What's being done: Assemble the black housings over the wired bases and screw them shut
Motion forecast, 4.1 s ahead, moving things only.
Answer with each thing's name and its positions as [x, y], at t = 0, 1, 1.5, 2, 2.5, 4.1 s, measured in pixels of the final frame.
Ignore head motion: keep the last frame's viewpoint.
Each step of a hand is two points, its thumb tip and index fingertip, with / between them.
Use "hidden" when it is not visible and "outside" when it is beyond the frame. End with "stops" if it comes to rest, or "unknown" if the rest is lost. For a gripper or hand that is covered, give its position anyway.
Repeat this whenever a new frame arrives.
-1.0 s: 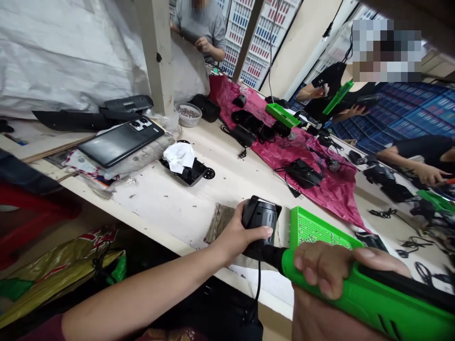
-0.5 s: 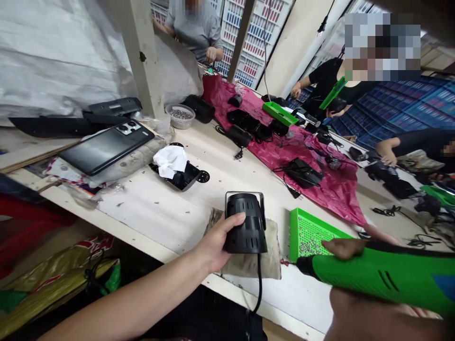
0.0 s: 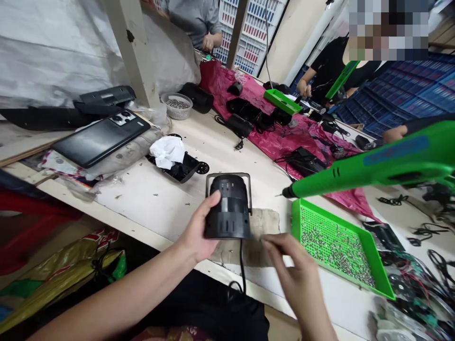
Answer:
green electric screwdriver: [380, 165] [380, 165] [380, 165] [380, 165] [380, 165] [441, 264]
black housing cover with bracket: [229, 207] [223, 218] [234, 219] [257, 227] [257, 229] [243, 238]
black wired base: [227, 232] [220, 243] [218, 224] [241, 235] [242, 237] [226, 246]
left hand: [225, 192]/[236, 197] [224, 203]/[226, 199] [236, 207]/[226, 194] [232, 192]/[257, 201] [229, 194]/[255, 207] [247, 239]/[246, 215]
right hand: [268, 247]/[263, 245] [253, 235]/[243, 230] [254, 251]/[259, 226] [249, 245]/[267, 225] [256, 247]/[271, 227] unknown

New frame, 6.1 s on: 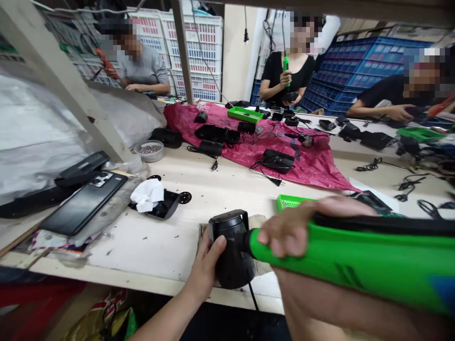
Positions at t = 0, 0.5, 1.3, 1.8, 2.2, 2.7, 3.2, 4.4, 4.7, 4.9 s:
green electric screwdriver: [363, 260] [274, 187] stops
black housing cover with bracket: [232, 249] [219, 245] [213, 251] [222, 247] [254, 233] [248, 228] [248, 228] [235, 228] stops
black wired base: [219, 259] [214, 251] [208, 269] [213, 256] [216, 247] [214, 246] [213, 242] [217, 245] stops
left hand: [222, 230]/[226, 222] [200, 216]/[227, 217] [192, 223]/[220, 230] unknown

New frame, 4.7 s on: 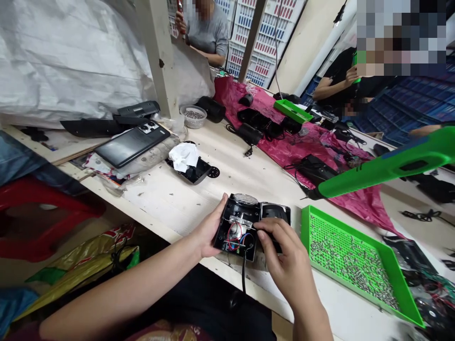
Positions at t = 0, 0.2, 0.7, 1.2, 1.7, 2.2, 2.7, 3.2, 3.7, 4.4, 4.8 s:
left hand: [229, 194]/[254, 213] [230, 194]/[255, 212] [232, 196]/[255, 213] [232, 196]/[256, 211] [229, 197]/[254, 214] [230, 196]/[255, 211] [229, 197]/[253, 209] [221, 195]/[245, 206] [221, 196]/[246, 208] stops
right hand: [262, 234]/[254, 228] [264, 232]/[256, 228] [259, 234]/[258, 233] [260, 232]/[256, 234] [259, 235]/[256, 237] [258, 233]/[255, 237] [258, 233]/[256, 233] [270, 266]/[267, 253] [252, 263]/[250, 250] [248, 261]/[254, 239] [252, 253]/[251, 235]

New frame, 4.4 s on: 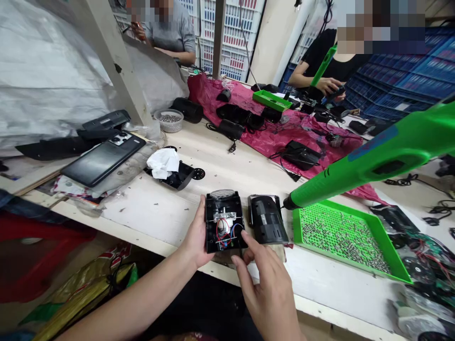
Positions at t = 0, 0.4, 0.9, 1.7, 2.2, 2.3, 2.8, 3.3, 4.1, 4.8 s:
black wired base: [225, 223] [226, 223] [229, 224] [218, 230] [210, 235] [211, 235] [207, 231] [206, 238] [207, 239] [209, 231]
crumpled white tissue: [163, 163] [163, 163] [163, 163] [163, 163] [163, 163] [162, 165] [209, 175] [203, 220] [204, 201] [163, 169]
left hand: [206, 197]/[232, 205] [209, 196]/[235, 205] [209, 197]/[236, 204] [200, 198]/[227, 198] [183, 209]/[215, 205] [183, 209]/[215, 206] [187, 202]/[211, 199] [188, 202]/[213, 200] [193, 199]/[216, 198] [187, 205]/[218, 203]
right hand: [239, 258]/[242, 234] [240, 249]/[240, 231] [265, 241]/[284, 217] [261, 237]/[275, 215] [179, 168]/[175, 164] [167, 168]/[162, 160] [208, 166]/[201, 170] [196, 219]/[215, 233] [222, 201]/[205, 199] [174, 168]/[169, 168]

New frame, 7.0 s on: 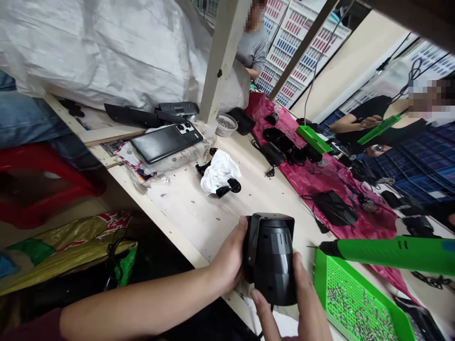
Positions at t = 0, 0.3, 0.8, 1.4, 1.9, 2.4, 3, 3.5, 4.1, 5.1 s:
green electric screwdriver: [395, 254] [395, 254] [395, 254] [395, 254] [395, 254] [395, 254] [395, 254] [395, 254] [395, 254] outside
black housing cover with bracket: [273, 259] [269, 253] [271, 252] [276, 256] [273, 253] [275, 249] [274, 244] [280, 284] [281, 285] [285, 282]
black wired base: [249, 258] [247, 255] [249, 252] [256, 243] [255, 242] [258, 237] [252, 235] [257, 282] [263, 300] [266, 299]
left hand: [250, 213]/[273, 223] [247, 214]/[268, 222] [247, 214]/[266, 222] [285, 261]/[265, 224] [285, 266]/[257, 218] [289, 254]/[265, 220] [277, 236]/[266, 226] [288, 288]/[282, 243] [288, 275]/[277, 256] [291, 277]/[275, 256]
right hand: [260, 285]/[299, 254] [259, 280]/[289, 249] [259, 279]/[290, 248] [268, 286]/[290, 252] [260, 283]/[289, 253] [253, 275]/[295, 249] [272, 282]/[270, 287] [301, 291]/[300, 257] [328, 283]/[329, 258] outside

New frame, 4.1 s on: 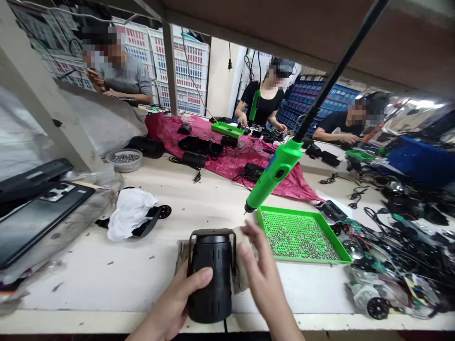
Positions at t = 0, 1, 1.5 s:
green electric screwdriver: [275, 173] [325, 209] [331, 226]
right hand: [241, 244]/[246, 221] [300, 231]/[287, 208] [399, 264]/[310, 219]

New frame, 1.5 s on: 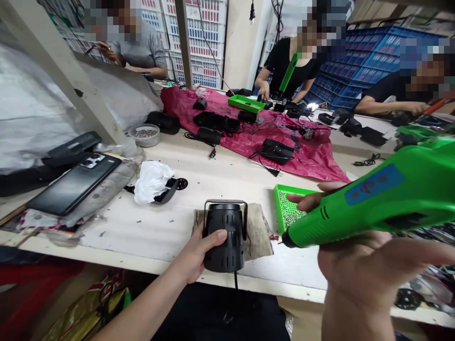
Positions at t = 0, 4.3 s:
green electric screwdriver: [370, 201] [325, 260]
black wired base: [217, 260] [213, 246]
right hand: outside/[341, 192] [341, 246]/[298, 232]

